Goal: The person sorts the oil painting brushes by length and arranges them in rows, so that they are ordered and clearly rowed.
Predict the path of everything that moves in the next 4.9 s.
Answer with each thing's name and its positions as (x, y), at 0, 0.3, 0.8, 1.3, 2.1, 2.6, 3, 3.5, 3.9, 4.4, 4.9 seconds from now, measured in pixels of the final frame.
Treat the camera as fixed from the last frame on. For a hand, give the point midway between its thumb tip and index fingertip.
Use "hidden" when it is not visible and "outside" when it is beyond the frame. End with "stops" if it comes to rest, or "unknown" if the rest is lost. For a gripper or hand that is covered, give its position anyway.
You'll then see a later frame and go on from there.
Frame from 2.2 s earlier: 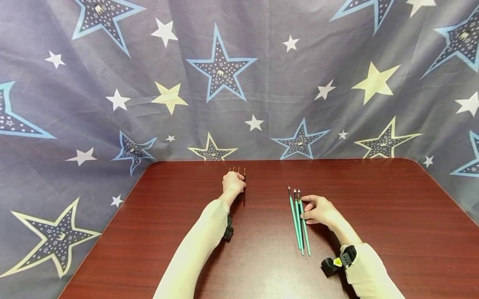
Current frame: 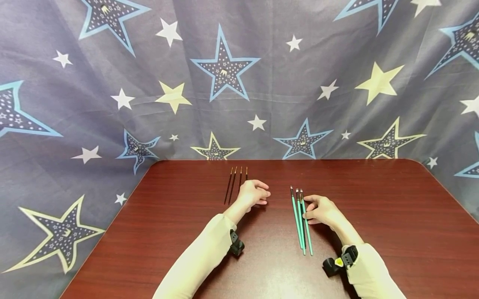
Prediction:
long teal paintbrush: (296, 218) (296, 218) (296, 218) (296, 218) (296, 217) (295, 217) (293, 217) (292, 217) (289, 216) (281, 216) (272, 218)
left hand: (264, 190) (275, 197) (287, 204) (290, 206) (290, 208) (290, 207) (289, 206) (287, 204) (285, 204) (278, 202) (269, 205)

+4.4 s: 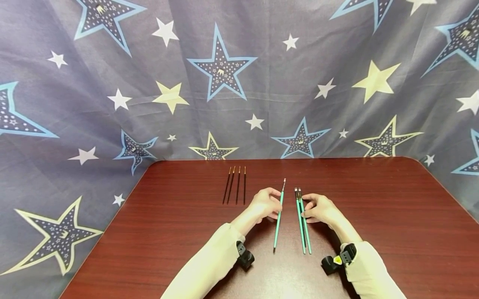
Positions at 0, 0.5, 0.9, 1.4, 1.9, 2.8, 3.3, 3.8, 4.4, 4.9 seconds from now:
long teal paintbrush: (279, 215) (271, 218) (259, 223) (240, 226) (223, 232) (214, 241) (217, 240) stops
left hand: (276, 201) (268, 204) (258, 208) (239, 212) (222, 218) (213, 227) (213, 229) (215, 222) (246, 207) (270, 207)

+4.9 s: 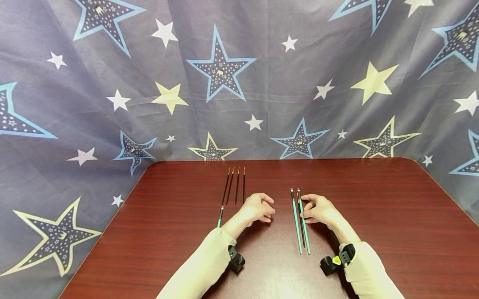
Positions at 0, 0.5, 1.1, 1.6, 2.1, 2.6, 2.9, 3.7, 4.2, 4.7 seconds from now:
long teal paintbrush: (296, 221) (296, 221) (296, 220) (293, 222) (289, 221) (287, 222) (286, 224) (272, 233) (259, 238) (241, 242)
left hand: (269, 207) (286, 205) (289, 205) (288, 206) (288, 207) (286, 207) (283, 209) (270, 215) (257, 218) (239, 222)

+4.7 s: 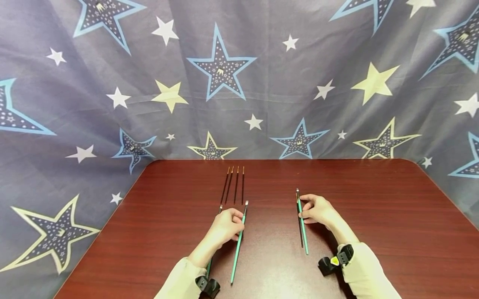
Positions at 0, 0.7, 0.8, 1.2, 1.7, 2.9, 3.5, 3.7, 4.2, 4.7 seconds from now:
long teal paintbrush: (239, 242) (224, 243) (224, 243) (223, 243) (223, 243) (224, 239) stops
left hand: (238, 221) (223, 224) (222, 223) (222, 222) (221, 223) (226, 218) (251, 210) (261, 209) (285, 213) (293, 216)

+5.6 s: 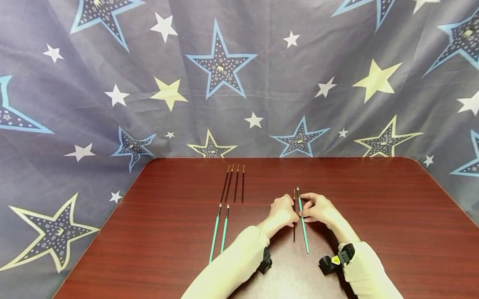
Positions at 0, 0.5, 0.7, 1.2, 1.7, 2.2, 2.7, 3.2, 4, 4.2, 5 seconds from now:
short black paintbrush: (294, 216) (290, 213) (289, 212) (286, 211) (280, 201) (268, 191) (258, 183) (251, 182) stops
left hand: (289, 212) (287, 210) (285, 209) (282, 207) (275, 197) (264, 187) (253, 180) (246, 179) stops

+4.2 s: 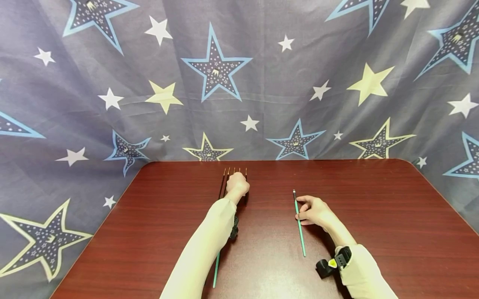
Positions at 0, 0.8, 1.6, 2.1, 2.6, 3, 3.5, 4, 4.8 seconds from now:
long teal paintbrush: (299, 223) (299, 223) (299, 223) (299, 222) (299, 223) (292, 224) (275, 231) (261, 238) (240, 249)
left hand: (241, 185) (240, 186) (232, 199) (214, 212) (211, 221) stops
right hand: (291, 207) (291, 208) (290, 208) (290, 208) (290, 207) (284, 208) (267, 215) (251, 221) (231, 231)

